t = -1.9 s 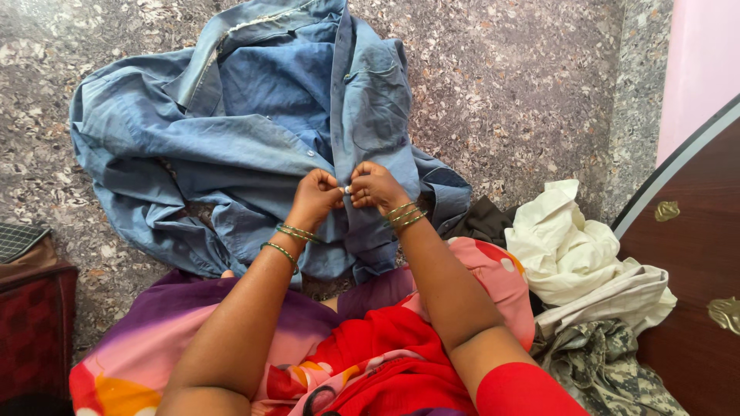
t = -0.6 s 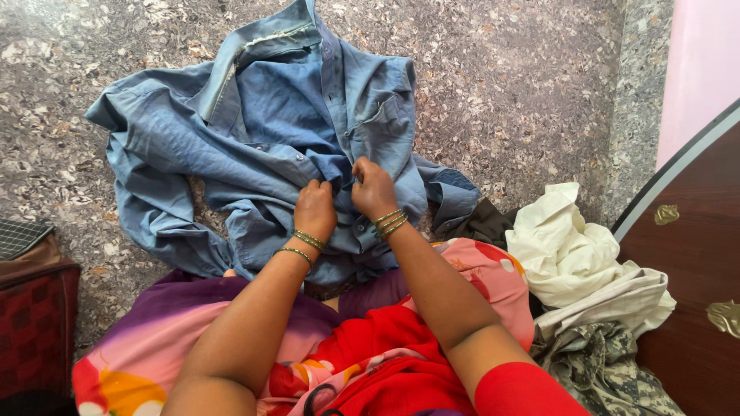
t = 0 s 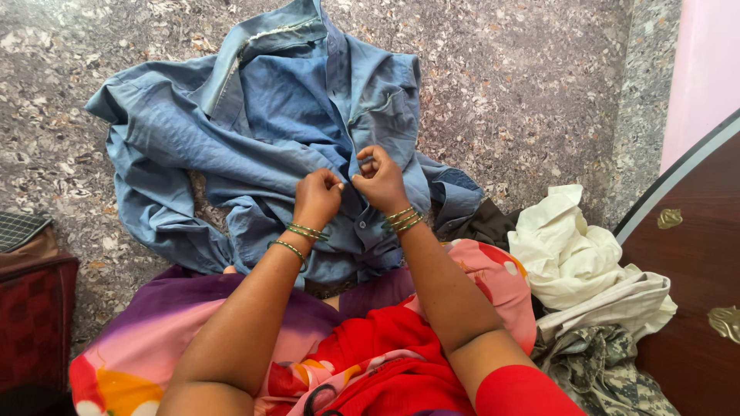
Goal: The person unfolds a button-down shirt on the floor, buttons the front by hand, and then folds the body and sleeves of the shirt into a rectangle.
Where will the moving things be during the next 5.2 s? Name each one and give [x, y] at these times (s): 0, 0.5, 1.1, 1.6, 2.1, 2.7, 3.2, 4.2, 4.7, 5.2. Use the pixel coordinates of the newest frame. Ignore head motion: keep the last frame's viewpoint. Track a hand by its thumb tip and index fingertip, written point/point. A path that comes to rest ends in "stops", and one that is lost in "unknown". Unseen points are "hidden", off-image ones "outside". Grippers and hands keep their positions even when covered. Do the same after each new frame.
right hand: [353, 177]/[360, 161] [349, 179]/[354, 157] [351, 182]/[348, 162] [348, 182]/[345, 165] [346, 178]/[345, 163] [344, 187]/[343, 163] [342, 190]/[338, 161] [342, 189]/[342, 163] [351, 183]/[347, 161] [347, 182]/[348, 166]

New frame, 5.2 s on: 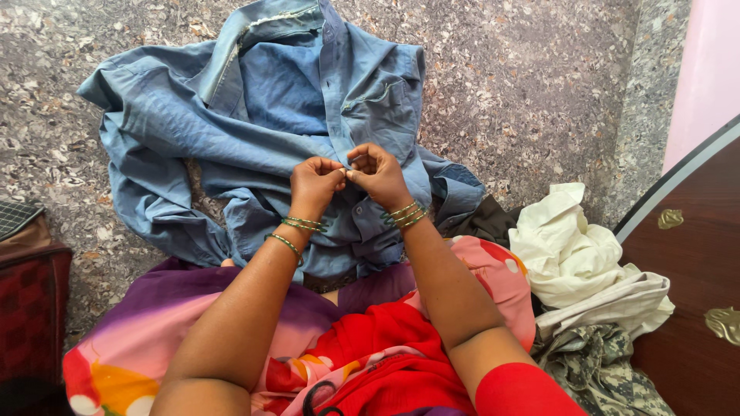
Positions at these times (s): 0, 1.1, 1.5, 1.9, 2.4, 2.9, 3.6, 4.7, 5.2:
blue button-down shirt: [295, 150] [293, 151] [294, 151] [296, 153] [301, 175] [301, 165] [302, 167] [295, 157] [297, 154]
left hand: [342, 170]/[340, 169] [341, 167]/[339, 172] [337, 173]/[331, 182] [348, 175]/[340, 174] [354, 235]/[353, 229] [327, 187]/[321, 183] [321, 193]/[322, 191] [342, 174]/[338, 174] [340, 172]/[338, 171]
right hand: [348, 173]/[350, 157] [346, 176]/[343, 160] [348, 179]/[341, 163] [358, 171]/[357, 162] [336, 177]/[341, 168] [360, 185]/[351, 167] [354, 174]/[355, 167] [347, 174]/[349, 168] [346, 175]/[349, 170]

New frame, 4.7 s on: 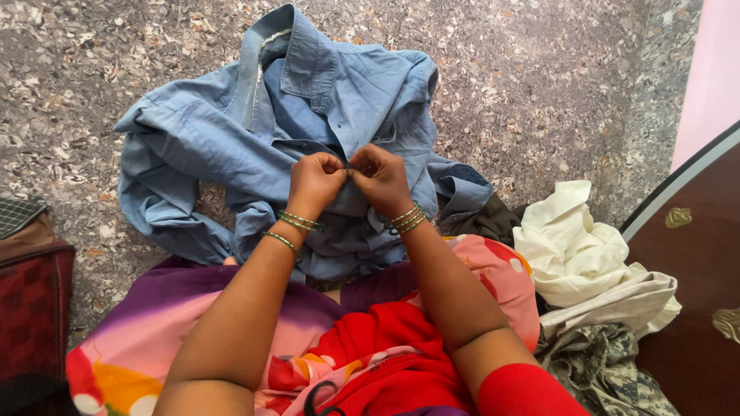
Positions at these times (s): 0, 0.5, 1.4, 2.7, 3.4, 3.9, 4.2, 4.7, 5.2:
blue button-down shirt: [298, 153] [301, 150] [301, 150] [328, 182] [338, 182] [345, 185] stops
left hand: [345, 170]/[341, 170] [343, 168]/[341, 167] [340, 167]/[335, 174] [314, 168]/[305, 174] [345, 168]/[338, 169] [345, 160]/[342, 163] stops
right hand: [350, 170]/[353, 165] [350, 171]/[352, 166] [351, 175]/[347, 160] [364, 161]/[368, 147] [352, 169]/[351, 168] [369, 153]/[375, 142] [364, 158]/[371, 141] [361, 162]/[363, 144] [357, 163]/[359, 154]

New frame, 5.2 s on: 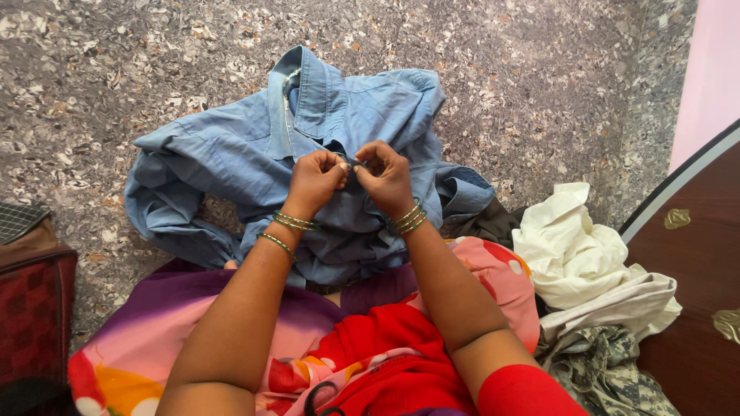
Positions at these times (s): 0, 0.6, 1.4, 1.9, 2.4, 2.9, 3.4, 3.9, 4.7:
left hand: [347, 164]/[345, 168] [343, 162]/[342, 166] [346, 161]/[346, 165] [343, 161]/[342, 165] [346, 162]/[343, 165] [344, 161]/[342, 165] [345, 165]/[344, 168] [344, 162]/[339, 170] [347, 163]/[334, 145]

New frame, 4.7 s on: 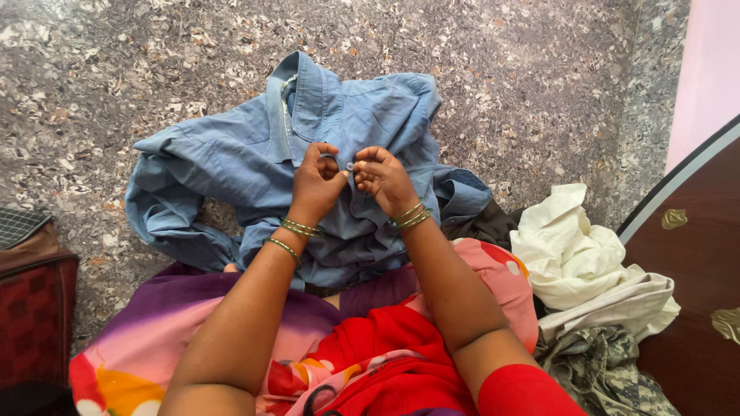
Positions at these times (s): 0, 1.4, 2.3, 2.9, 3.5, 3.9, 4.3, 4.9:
blue button-down shirt: [342, 196] [363, 285] [328, 113] [325, 122] [341, 108] [345, 136] [330, 137] [329, 153]
left hand: [346, 172]/[333, 154] [294, 215]/[293, 198] [308, 194]/[266, 143] [280, 175]/[246, 133] [267, 165]/[260, 142] [298, 178]/[280, 151] [288, 203]/[287, 150] [294, 230]/[306, 223]
right hand: [362, 164]/[360, 156] [404, 249]/[416, 215] [477, 146]/[477, 150] [387, 171]/[394, 156] [415, 176]/[436, 183] [421, 162]/[427, 144] [377, 186]/[374, 154] [419, 203]/[408, 203]

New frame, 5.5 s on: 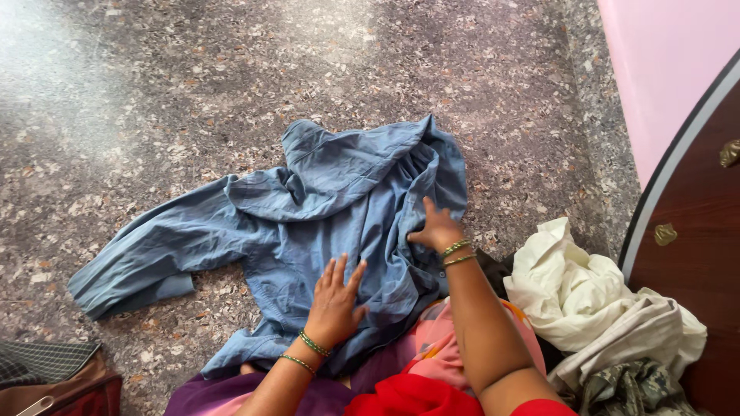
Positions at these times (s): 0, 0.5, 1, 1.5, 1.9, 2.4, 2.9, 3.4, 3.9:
blue button-down shirt: [330, 246] [335, 247] [335, 251] [327, 231] [273, 228] [307, 223] [309, 224] [301, 221] [292, 216]
left hand: [366, 308]/[363, 261] [370, 373]/[384, 333] [316, 258]/[300, 223] [297, 214]/[287, 194] [217, 228]/[186, 209] [427, 289]/[428, 259] [279, 239]/[264, 214] [266, 230]/[252, 208] [254, 215]/[229, 201]
right hand: [412, 240]/[430, 196] [488, 176]/[494, 166] [403, 210]/[408, 203] [352, 266]/[352, 252] [351, 280]/[347, 250] [412, 201]/[431, 172] [380, 232]/[398, 238] [378, 240]/[396, 233] [379, 225]/[396, 199]

